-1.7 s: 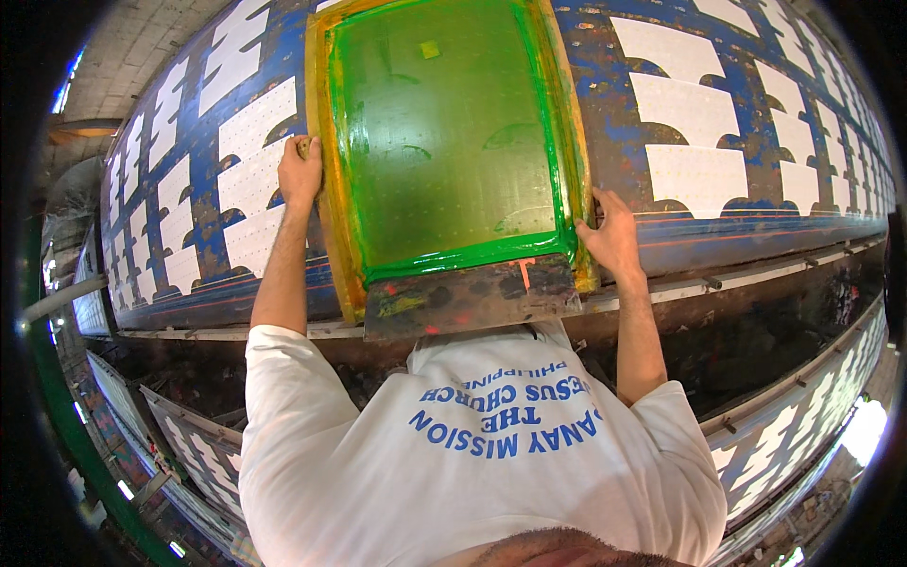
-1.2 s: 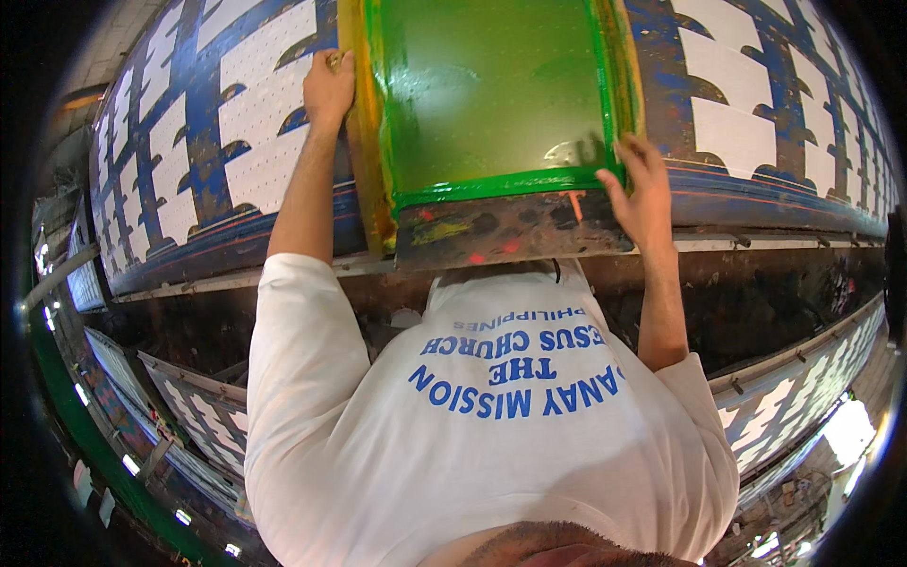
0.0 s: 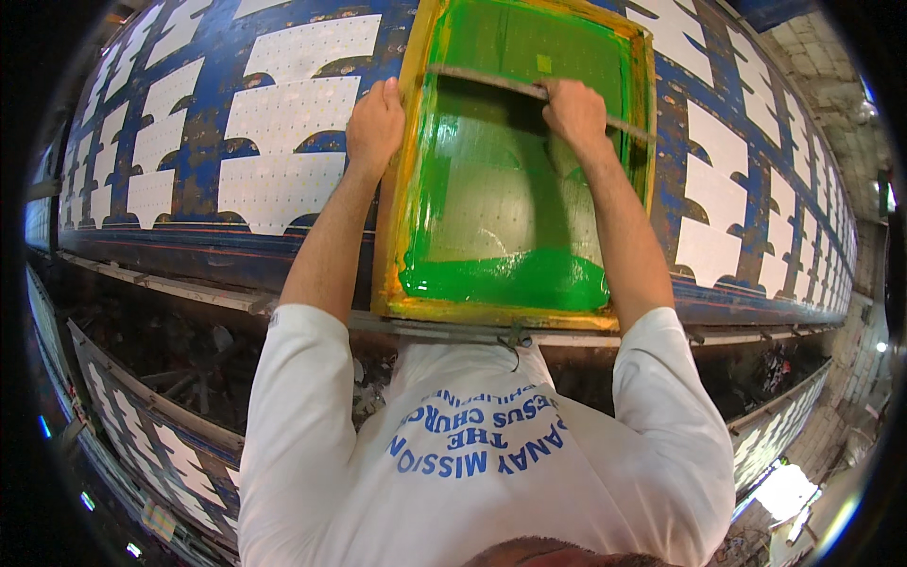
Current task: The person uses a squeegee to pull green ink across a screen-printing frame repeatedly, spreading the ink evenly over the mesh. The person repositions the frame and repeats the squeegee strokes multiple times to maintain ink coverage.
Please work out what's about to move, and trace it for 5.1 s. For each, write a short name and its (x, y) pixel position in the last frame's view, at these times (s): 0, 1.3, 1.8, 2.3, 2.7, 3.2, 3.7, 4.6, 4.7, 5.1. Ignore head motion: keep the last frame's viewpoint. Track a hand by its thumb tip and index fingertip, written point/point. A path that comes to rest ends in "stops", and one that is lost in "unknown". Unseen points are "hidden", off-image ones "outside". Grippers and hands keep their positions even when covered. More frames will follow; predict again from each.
yellow screen-printing frame with green mesh: (522, 163) (516, 154) (514, 159) (521, 176) (518, 176) (517, 164) (527, 168) (619, 184) (652, 190) (694, 230)
dark paint-stained squeegee: (541, 99) (545, 19) (564, 90) (528, 244) (512, 273) (501, 305) (498, 306) (591, 315) (626, 317) (678, 318)
left hand: (391, 82)/(389, 96) (386, 92)/(378, 106) (398, 85)/(389, 98) (407, 79)/(396, 88) (411, 77)/(395, 81) (397, 80)/(380, 78) (388, 82)/(372, 81) (464, 64)/(442, 58) (522, 74)/(497, 62) (623, 123)/(602, 105)
right hand: (554, 104)/(541, 89) (552, 19)/(548, 11) (569, 91)/(571, 90) (545, 260)/(534, 236) (535, 293)/(515, 266) (524, 337)/(515, 309) (617, 249)/(637, 234) (691, 256)/(700, 237) (712, 259)/(719, 242) (737, 272)/(744, 255)

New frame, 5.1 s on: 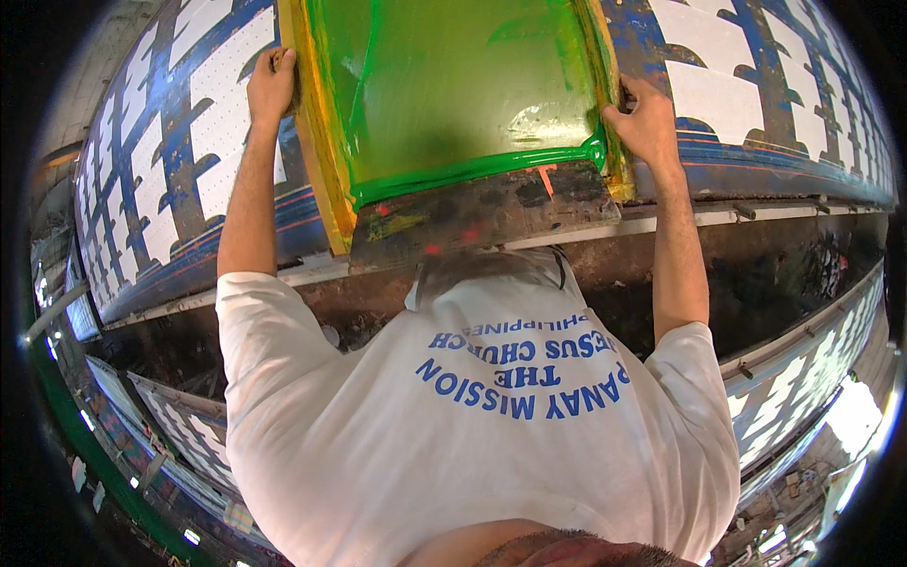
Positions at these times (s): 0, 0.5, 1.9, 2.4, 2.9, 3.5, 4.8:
yellow screen-printing frame with green mesh: (461, 82) (467, 77) (460, 78) (454, 70) (449, 68) (449, 76) (468, 74)
dark paint-stained squeegee: (485, 213) (483, 214) (485, 185) (450, 16) outside hidden (489, 197)
left hand: (290, 52)/(279, 50) (294, 47)/(285, 52) (318, 39)/(315, 45) (312, 48)/(311, 51) (302, 58)/(303, 64) (299, 60)/(300, 67) (314, 44)/(303, 44)
right hand: (606, 107)/(614, 76) (600, 115)/(614, 89) (511, 196)/(482, 165) (469, 14)/(462, 6) outside outside (514, 206)/(491, 183)

